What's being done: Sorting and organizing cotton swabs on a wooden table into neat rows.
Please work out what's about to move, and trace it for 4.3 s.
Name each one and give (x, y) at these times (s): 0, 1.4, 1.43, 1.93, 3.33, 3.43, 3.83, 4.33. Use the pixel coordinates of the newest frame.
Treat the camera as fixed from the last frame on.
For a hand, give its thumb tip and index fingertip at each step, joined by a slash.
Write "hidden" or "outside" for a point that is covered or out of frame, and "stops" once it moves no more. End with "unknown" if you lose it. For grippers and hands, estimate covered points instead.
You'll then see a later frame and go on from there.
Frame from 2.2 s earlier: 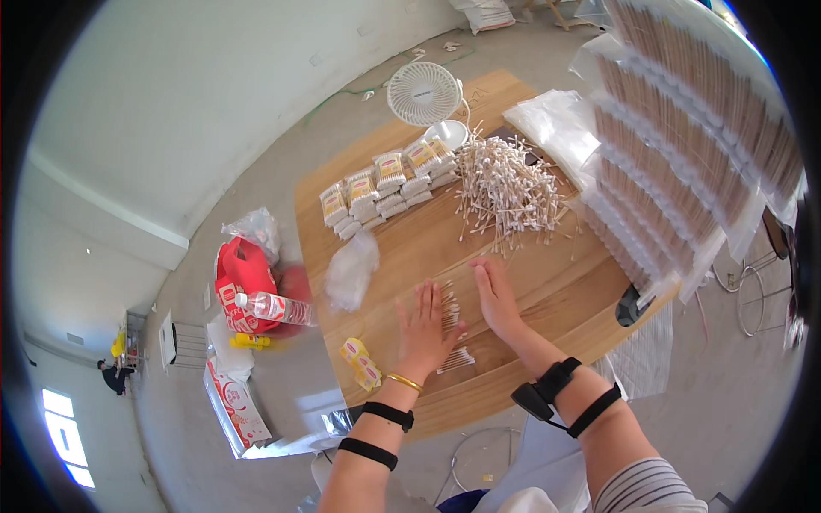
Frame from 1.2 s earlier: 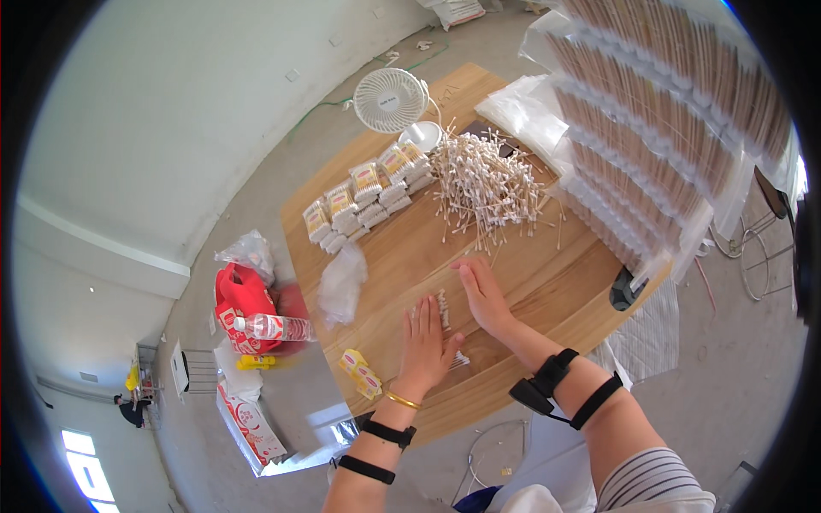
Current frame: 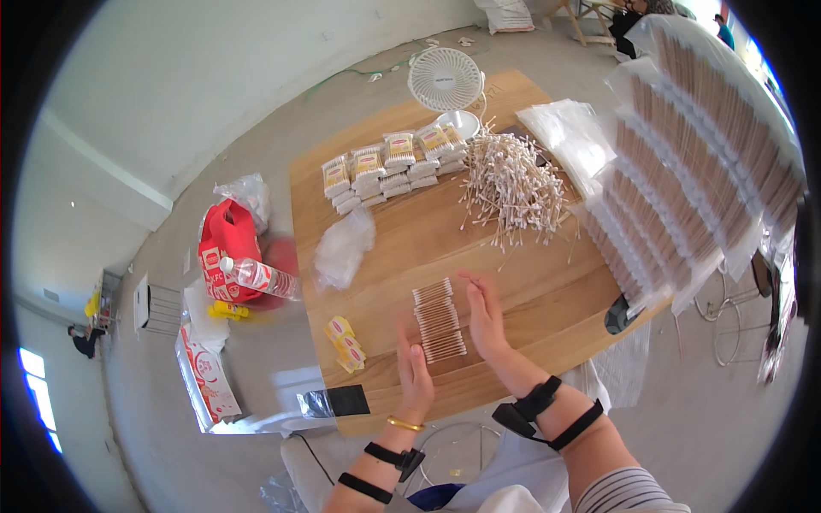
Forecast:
first bunch of cotton swabs: (441, 336) (450, 344) (450, 344) (450, 352) (452, 357) stops
left hand: (425, 349)/(400, 322) (466, 366)/(435, 331) (466, 366)/(435, 332) (461, 377)/(434, 342) (461, 380)/(438, 344) unknown
right hand: (463, 290)/(457, 279) (451, 328)/(448, 325) (451, 328)/(448, 325) (468, 326)/(456, 316) (456, 314)/(461, 310) (455, 309)/(460, 304) (450, 340)/(451, 336) (462, 319)/(462, 304)

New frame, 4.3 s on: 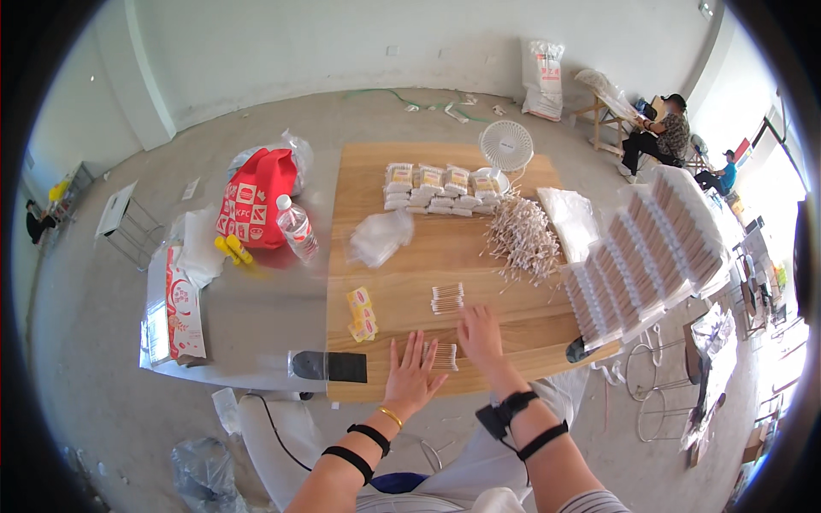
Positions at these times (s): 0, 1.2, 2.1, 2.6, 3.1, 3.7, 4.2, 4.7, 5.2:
first bunch of cotton swabs: (444, 357) (433, 356) (431, 354) (434, 358) (433, 357) (425, 358) (348, 364) (336, 366) (333, 363)
yellow paper label: hidden hidden (358, 322) (420, 347) (429, 353) (420, 356) (344, 361) (332, 361) (327, 360)
left hand: (445, 374)/(434, 339) (418, 351)/(399, 321) (358, 325)/(352, 322) (414, 349)/(407, 345) (425, 361)/(425, 340) (315, 361)/(308, 357) (326, 365)/(318, 368) (332, 369)/(325, 372) (332, 368)/(324, 371)
right hand: (458, 325)/(462, 313) (428, 371)/(448, 334) (426, 370)/(447, 334) (421, 370)/(442, 334) (419, 370)/(439, 336) (412, 372)/(432, 337) (345, 377)/(357, 344) (332, 380)/(349, 345) (325, 380)/(339, 344)

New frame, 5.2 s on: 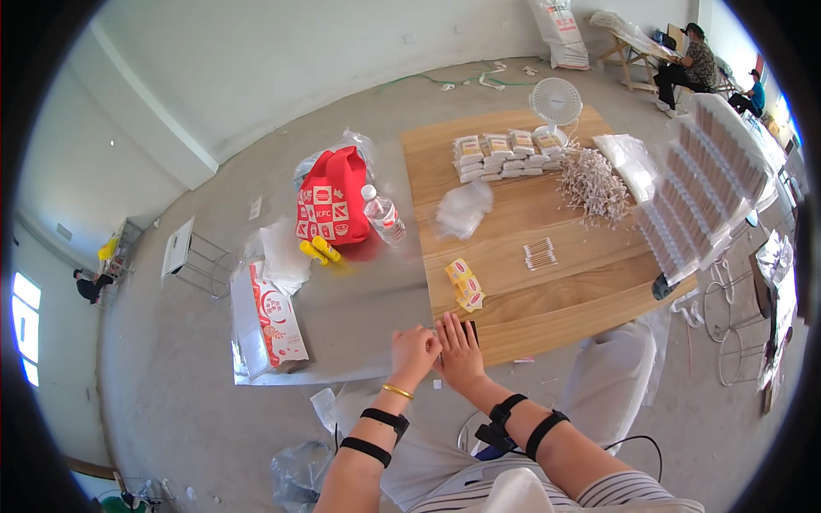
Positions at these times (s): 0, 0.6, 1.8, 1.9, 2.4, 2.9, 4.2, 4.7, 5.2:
second bunch of cotton swabs: (540, 254) (540, 254) (540, 254) (540, 254) (540, 254) (537, 256) (537, 294) stops
left hand: (437, 345)/(429, 348) (431, 337)/(425, 326) (410, 327)/(415, 335) (417, 326)/(420, 333) (389, 334)/(389, 330) (533, 326)/(526, 298) (541, 322)/(523, 288) stops
right hand: (430, 358)/(440, 320) (430, 362)/(442, 322) (435, 364)/(449, 324) (438, 361)/(454, 322) (517, 311)/(526, 287) (544, 245)/(543, 236) (548, 270)/(548, 267) (558, 304)/(557, 296) (541, 316)/(546, 288)

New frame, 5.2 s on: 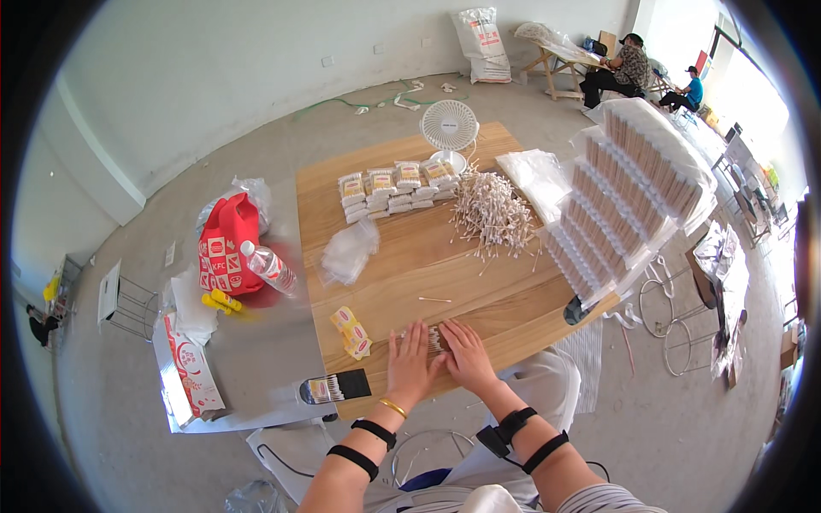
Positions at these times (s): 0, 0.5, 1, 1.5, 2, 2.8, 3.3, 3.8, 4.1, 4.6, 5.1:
second bunch of cotton swabs: (434, 340) (422, 342) (426, 344) (370, 378) hidden hidden (341, 384) (333, 384) (334, 385) hidden hidden
left hand: (444, 358)/(421, 324) (435, 355)/(400, 328) (439, 358)/(416, 327) (302, 378)/(286, 369) (314, 363)/(319, 382) (311, 363)/(323, 377) (308, 363)/(317, 380) (308, 363)/(313, 378) (293, 373)/(299, 374) (434, 367)/(422, 332) (427, 363)/(416, 330)
right hand: (442, 354)/(444, 326) (427, 361)/(432, 324) (424, 361)/(430, 321) (374, 400)/(380, 358) unknown

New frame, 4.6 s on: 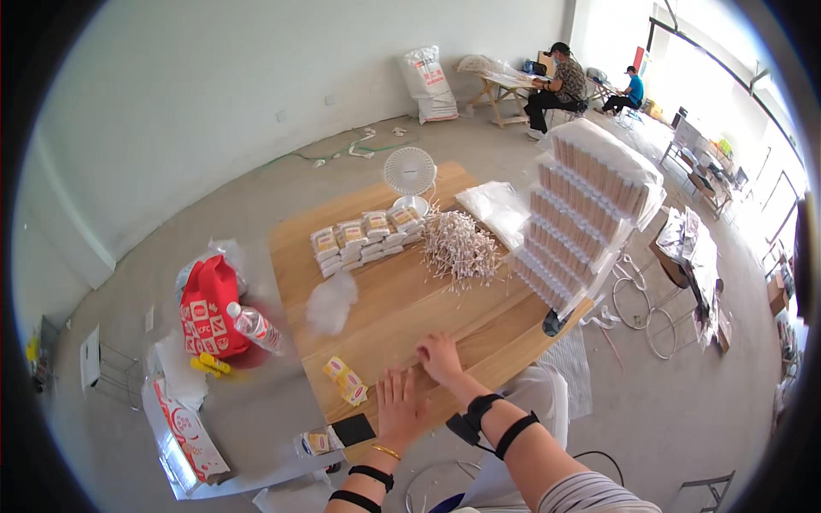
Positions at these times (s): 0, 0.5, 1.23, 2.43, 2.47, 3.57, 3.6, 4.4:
third bunch of cotton swabs: hidden (458, 279) (409, 350) (413, 352) (414, 352) (408, 371) (408, 371) (409, 379)
right hand: (417, 352)/(419, 349) (441, 299)/(446, 284) (420, 362)/(416, 360) (421, 356)/(419, 342) (421, 358)/(418, 343) (416, 375)/(411, 364) (416, 376)/(411, 364) (420, 377)/(421, 374)

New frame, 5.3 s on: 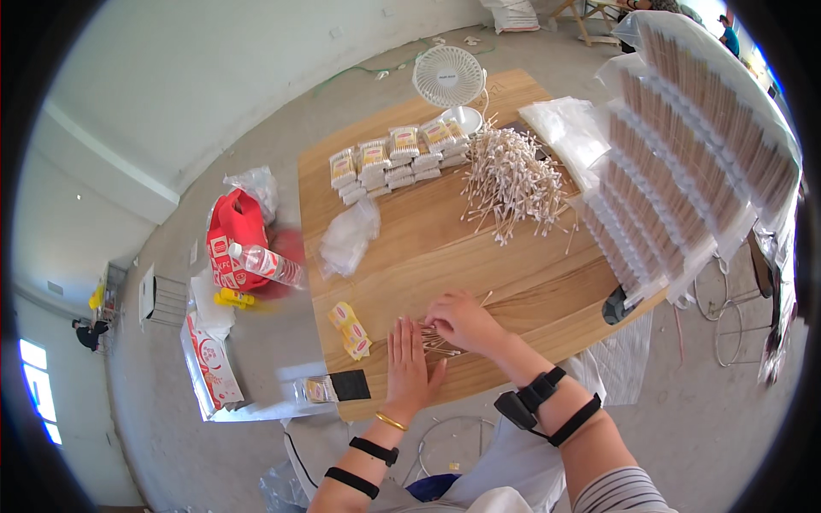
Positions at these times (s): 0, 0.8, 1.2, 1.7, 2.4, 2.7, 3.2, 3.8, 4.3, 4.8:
third bunch of cotton swabs: (437, 339) (431, 335) (443, 335) (443, 334) (444, 341) (444, 341) (439, 346) (442, 343) (453, 342) (453, 343)
left hand: (444, 360)/(414, 321) (427, 356)/(408, 321) (451, 354)/(423, 316) (462, 359)/(426, 319) (458, 367)/(428, 328) (455, 363)/(425, 328) (448, 366)/(416, 332) (435, 357)/(401, 326) unknown
right hand: (438, 328)/(430, 325) (436, 311)/(432, 308) (442, 291)/(432, 282) (455, 281)/(447, 276) (455, 282)/(448, 277) (453, 289)/(445, 288) (458, 298)/(446, 296) (467, 315)/(454, 302) (459, 324)/(457, 318) (458, 324)/(459, 322)

